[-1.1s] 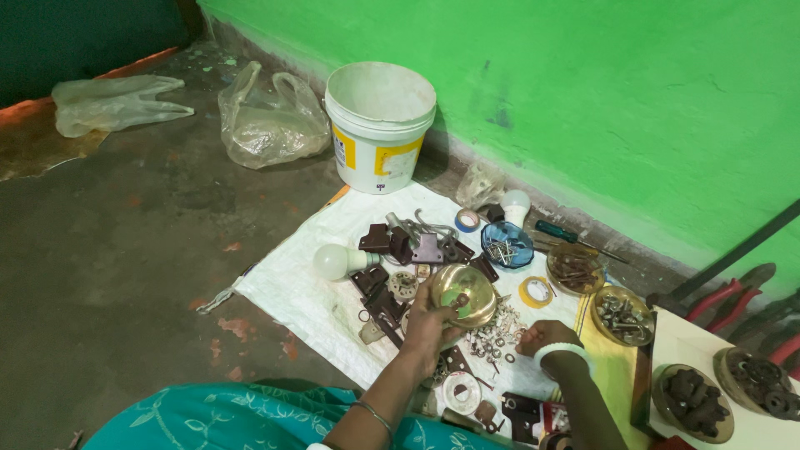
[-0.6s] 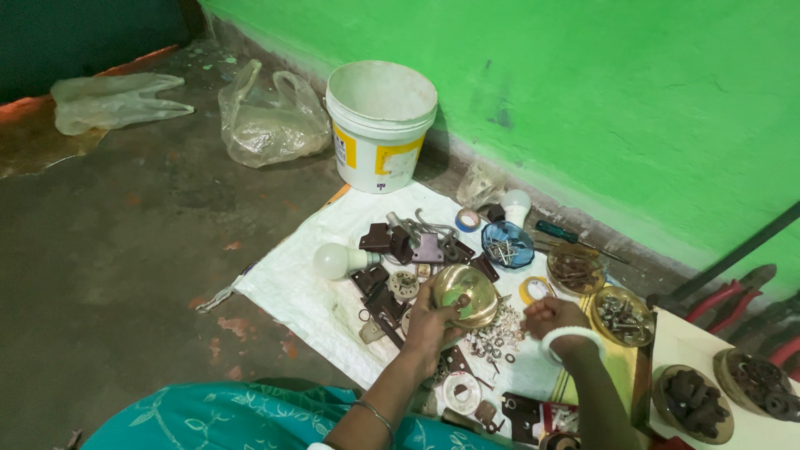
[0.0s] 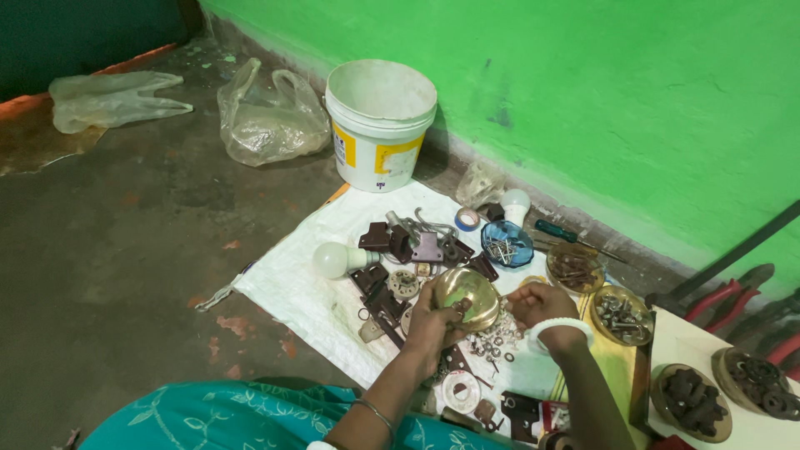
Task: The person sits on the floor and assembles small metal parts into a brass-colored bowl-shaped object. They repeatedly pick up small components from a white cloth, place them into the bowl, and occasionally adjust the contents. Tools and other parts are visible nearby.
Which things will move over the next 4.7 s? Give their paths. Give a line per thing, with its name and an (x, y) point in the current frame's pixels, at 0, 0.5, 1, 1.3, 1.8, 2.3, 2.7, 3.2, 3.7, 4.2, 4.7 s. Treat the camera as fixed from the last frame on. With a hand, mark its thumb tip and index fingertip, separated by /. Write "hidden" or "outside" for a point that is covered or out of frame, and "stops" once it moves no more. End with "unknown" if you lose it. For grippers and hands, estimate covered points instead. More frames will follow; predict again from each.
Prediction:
brass-colored translucent bowl: (468, 299) (467, 297) (468, 297) (468, 298) (469, 300) (468, 300) (475, 291) (482, 286) (482, 278) (476, 281) (474, 281)
left hand: (461, 312)/(447, 280) (458, 315)/(444, 277) (459, 315)/(445, 279) (459, 315)/(447, 279) (459, 317)/(449, 279) (459, 318)/(448, 279) (466, 306)/(456, 269) (472, 300)/(463, 266) (475, 292)/(463, 257) (470, 297)/(456, 261) (468, 299)/(456, 261)
right hand: (508, 306)/(510, 305) (504, 347)/(501, 337) (498, 340)/(507, 340) (509, 315)/(515, 314) (495, 300)/(499, 298) (512, 306)/(517, 304) (513, 321)/(513, 318) (506, 326)/(506, 321) (502, 343)/(505, 339) (510, 364)/(512, 353) (502, 359)/(509, 351)

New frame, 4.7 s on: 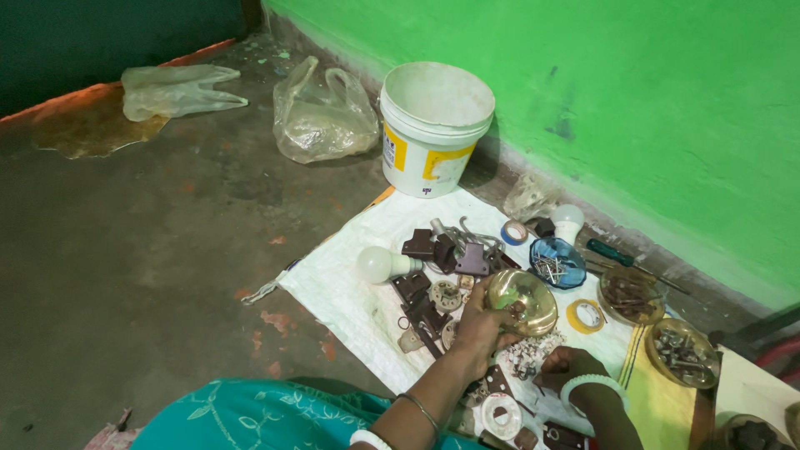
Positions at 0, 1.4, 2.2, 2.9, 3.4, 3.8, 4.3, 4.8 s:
brass-colored translucent bowl: (521, 302) (513, 298) (512, 298) (516, 299) (516, 296) (517, 300) (510, 294) (507, 291)
left hand: (514, 321)/(502, 279) (506, 316)/(493, 275) (505, 318)/(490, 275) (507, 312)/(490, 284) (507, 309)/(491, 281) (508, 313)/(494, 281) (501, 312)/(489, 278) (497, 311)/(485, 273)
right hand: (540, 384)/(549, 377) (561, 357)/(557, 352) (524, 375)/(547, 375) (537, 366)/(549, 369) (552, 358)/(560, 353) (552, 315)/(554, 309) (572, 331)/(571, 325) (537, 387)/(545, 381)

